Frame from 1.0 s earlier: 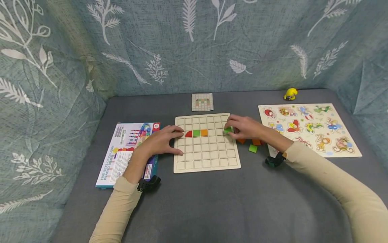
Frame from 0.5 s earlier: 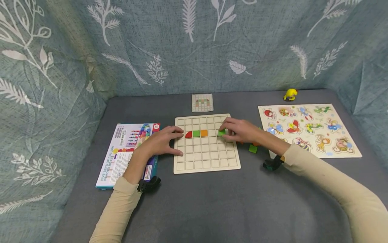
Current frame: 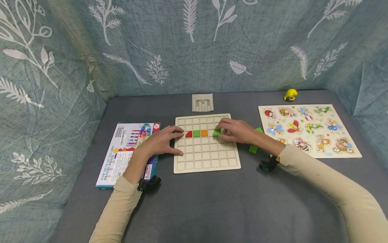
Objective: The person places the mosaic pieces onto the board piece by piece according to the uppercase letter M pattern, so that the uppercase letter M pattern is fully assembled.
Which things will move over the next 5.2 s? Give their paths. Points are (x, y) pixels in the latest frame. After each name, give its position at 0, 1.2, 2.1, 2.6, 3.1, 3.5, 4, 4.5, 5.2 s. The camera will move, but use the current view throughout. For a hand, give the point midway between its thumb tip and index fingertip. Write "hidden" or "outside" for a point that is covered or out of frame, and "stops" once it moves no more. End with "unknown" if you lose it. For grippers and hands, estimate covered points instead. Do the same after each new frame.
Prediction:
right hand: (210, 134) (203, 134) (224, 138) (245, 141) (249, 142) (247, 143) (245, 147) (247, 145) (248, 145)

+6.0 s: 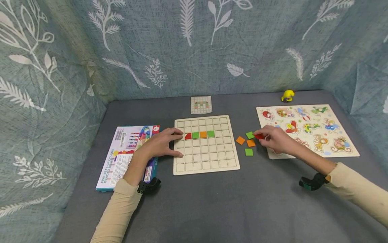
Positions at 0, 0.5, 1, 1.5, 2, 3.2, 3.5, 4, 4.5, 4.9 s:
red quarter-circle tile: (259, 136) (255, 133) (254, 128) (247, 126) (229, 134) (227, 125) (222, 126) (218, 132) stops
right hand: (247, 138) (246, 132) (244, 126) (238, 126) (222, 130) (218, 124) (214, 126) (209, 132) (208, 134) (208, 136)

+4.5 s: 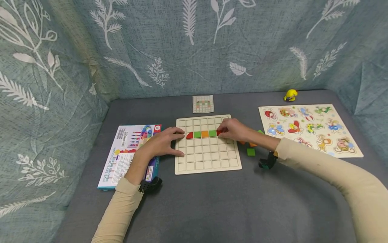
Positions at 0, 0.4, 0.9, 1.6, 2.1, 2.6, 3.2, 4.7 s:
right hand: (210, 134) (209, 136) (210, 136) (211, 137) (210, 137) (210, 137) (211, 138) (241, 156)

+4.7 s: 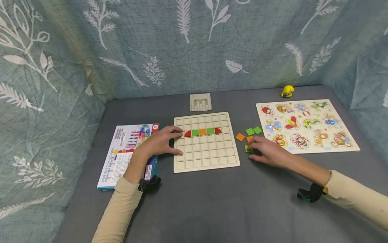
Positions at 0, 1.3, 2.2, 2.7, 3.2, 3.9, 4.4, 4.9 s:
green square tile: (249, 149) (247, 151) (236, 144) (217, 142) (198, 141) (188, 142) stops
right hand: (239, 153) (241, 154) (227, 146) (208, 144) (188, 142) (179, 144) stops

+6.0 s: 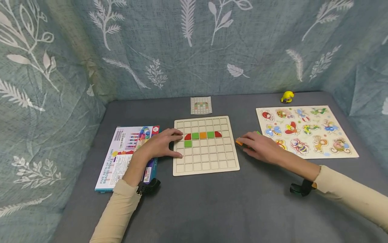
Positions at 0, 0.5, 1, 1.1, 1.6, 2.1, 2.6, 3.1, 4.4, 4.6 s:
orange square tile: (250, 143) (250, 143) (250, 146) (249, 147) (249, 147) (249, 146) (249, 146) (249, 147) (240, 145) (234, 145)
right hand: (231, 145) (241, 150) (244, 151) (244, 151) (244, 152) (243, 151) (243, 151) (243, 151) (229, 148) (223, 148)

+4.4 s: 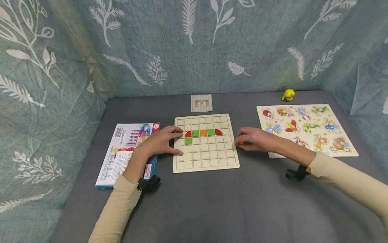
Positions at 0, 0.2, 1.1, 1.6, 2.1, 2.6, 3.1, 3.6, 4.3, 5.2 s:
orange square tile: (239, 143) (234, 143) (205, 146) (191, 145) (187, 148) stops
right hand: (229, 146) (222, 146) (195, 149) (182, 147) (179, 150) (179, 152) (179, 151) (184, 153) (240, 137) (244, 133)

